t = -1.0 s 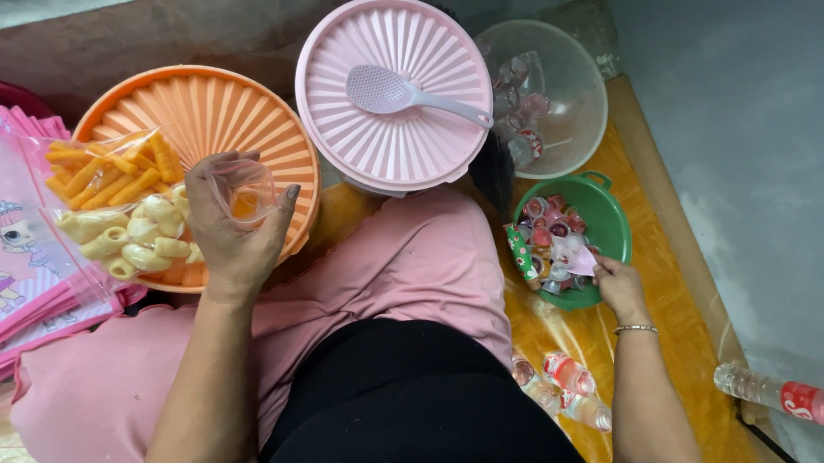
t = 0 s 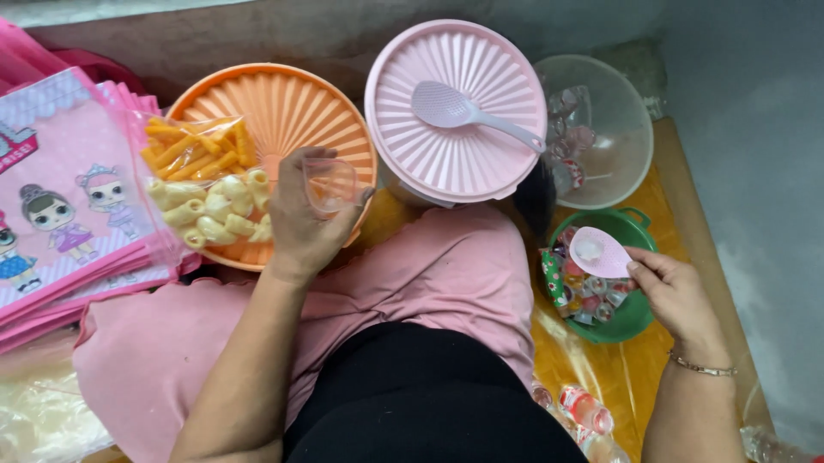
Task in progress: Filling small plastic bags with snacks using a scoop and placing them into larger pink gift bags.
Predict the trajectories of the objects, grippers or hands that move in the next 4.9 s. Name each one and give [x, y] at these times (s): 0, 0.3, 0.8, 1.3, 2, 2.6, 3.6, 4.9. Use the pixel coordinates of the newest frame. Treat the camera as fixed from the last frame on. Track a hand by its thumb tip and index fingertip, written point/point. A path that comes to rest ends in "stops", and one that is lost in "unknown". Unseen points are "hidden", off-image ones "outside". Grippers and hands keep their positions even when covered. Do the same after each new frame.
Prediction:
pink plastic rice scoop: [615, 260] [524, 186] [375, 124] [585, 153] [614, 269] [602, 274] [636, 275] [343, 118]
small clear zip bag: [330, 186] [336, 183] [335, 175] [321, 178] [312, 183] [279, 178] [331, 185] [328, 173]
white jelly cup: [588, 250] [492, 185] [326, 174] hidden hidden [295, 191] hidden hidden
red jelly cup: hidden hidden hidden hidden hidden [583, 266] [632, 280] [328, 170]
left hand: [368, 190]/[319, 155] [368, 188]/[321, 152] [360, 179]/[311, 150] [364, 181]/[309, 157] [361, 184]/[302, 163] [289, 172]/[275, 142] [362, 184]/[324, 170] [355, 175]/[294, 148]
right hand: [631, 265]/[621, 251] [541, 185]/[526, 163] [394, 121]/[377, 100] [599, 161]/[590, 145] [626, 275]/[624, 266] [616, 282]/[614, 278] [652, 282]/[644, 280] [364, 116]/[361, 108]

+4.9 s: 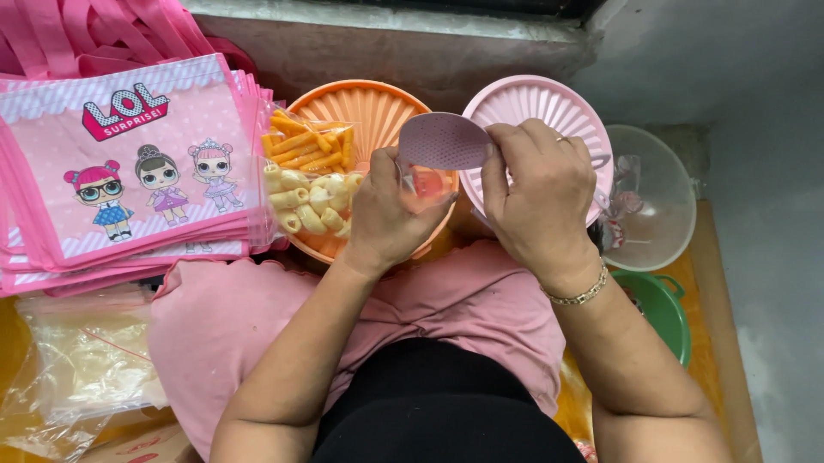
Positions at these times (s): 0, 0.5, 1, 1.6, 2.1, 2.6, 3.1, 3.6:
pink plastic rice scoop: [469, 143] [426, 200] [509, 178] [488, 191] [466, 203] [632, 237] [637, 325] [607, 317]
small clear zip bag: [426, 186] [424, 178] [439, 195] [430, 189] [454, 166] [421, 190] [408, 194] [410, 193]
red jelly cup: [427, 184] [443, 190] [460, 196] hidden hidden hidden hidden hidden
left hand: [450, 194]/[402, 159] [442, 215]/[409, 169] [441, 221]/[435, 183] [437, 201]/[430, 175] [469, 242]/[425, 140] [445, 196]/[414, 155] [446, 199]/[404, 165] [446, 198]/[407, 163]
right hand: [490, 145]/[487, 137] [430, 207]/[423, 204] [491, 178]/[486, 172] [475, 193]/[474, 185] [469, 195]/[455, 189] [650, 258]/[626, 236] [647, 340]/[648, 328] [616, 331]/[618, 321]

